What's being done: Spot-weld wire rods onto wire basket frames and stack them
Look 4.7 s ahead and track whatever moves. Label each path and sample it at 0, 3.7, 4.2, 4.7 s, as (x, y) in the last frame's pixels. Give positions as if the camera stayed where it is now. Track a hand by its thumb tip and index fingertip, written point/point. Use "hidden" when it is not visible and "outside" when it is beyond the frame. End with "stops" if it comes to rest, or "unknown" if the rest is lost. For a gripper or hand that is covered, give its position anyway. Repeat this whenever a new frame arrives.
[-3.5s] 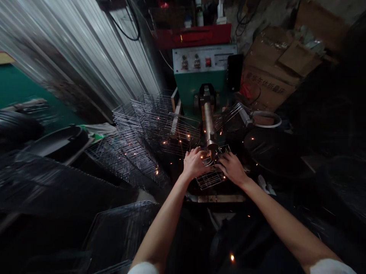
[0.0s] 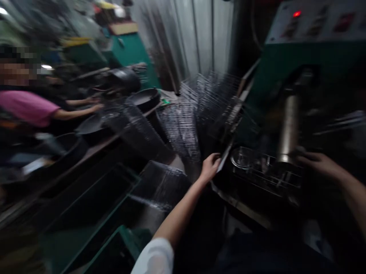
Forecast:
wire basket frame: (268, 172) (150, 177) (154, 180) (158, 183)
left hand: (222, 161)/(227, 159) (171, 164)/(159, 152) unknown
right hand: (296, 154)/(294, 158) (294, 245)/(291, 245) (292, 242)/(290, 242) (285, 225)/(282, 227)

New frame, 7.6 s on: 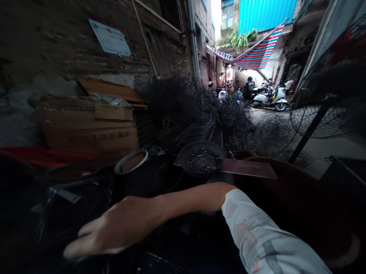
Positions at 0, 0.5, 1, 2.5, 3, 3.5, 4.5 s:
right hand: (86, 257)/(72, 260) (134, 262)/(131, 257) (155, 256)/(150, 254) outside/(164, 268) outside/(128, 262) (160, 267)/(152, 249) outside/(141, 266)

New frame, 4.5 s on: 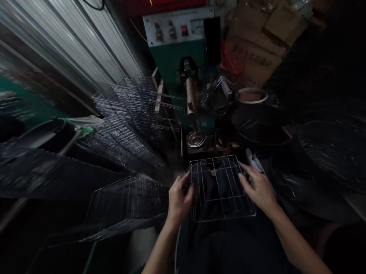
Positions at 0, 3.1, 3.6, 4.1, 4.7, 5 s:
rectangular wire grid frame: (221, 188) hidden hidden (220, 198) (218, 192) (219, 191)
thin straight wire rod: hidden (265, 112) (296, 104) (243, 186) stops
right hand: (240, 174)/(236, 162) (264, 124)/(267, 122) (317, 131)/(305, 128) (250, 185)/(243, 175) (243, 188)/(239, 182) (242, 187)/(238, 181)

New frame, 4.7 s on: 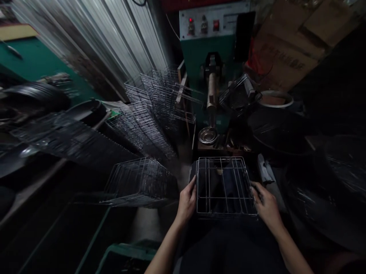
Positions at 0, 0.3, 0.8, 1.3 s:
left hand: (198, 185)/(198, 175) (200, 185)/(201, 175) (200, 189)/(200, 177) (198, 171)/(197, 160)
right hand: (252, 188)/(247, 182) (250, 187)/(246, 181) (252, 191)/(246, 183) (253, 212)/(249, 184)

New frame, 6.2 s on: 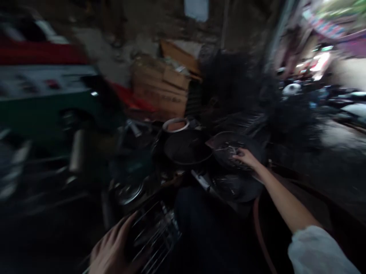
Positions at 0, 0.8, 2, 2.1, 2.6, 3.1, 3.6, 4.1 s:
rectangular wire grid frame: hidden (110, 244) (95, 224) (95, 224) (95, 230) (94, 228) (96, 227) (102, 218)
short bent wire pieces: (233, 151) (145, 221) (113, 214) (113, 215) (122, 218) (119, 213) (120, 211) (126, 210)
right hand: (231, 156)/(234, 157) (138, 228)/(132, 230) (125, 218)/(103, 219) (123, 219)/(102, 219) (120, 219)/(102, 219) (114, 214)/(99, 214) (113, 213)/(100, 212) (122, 212)/(109, 211)

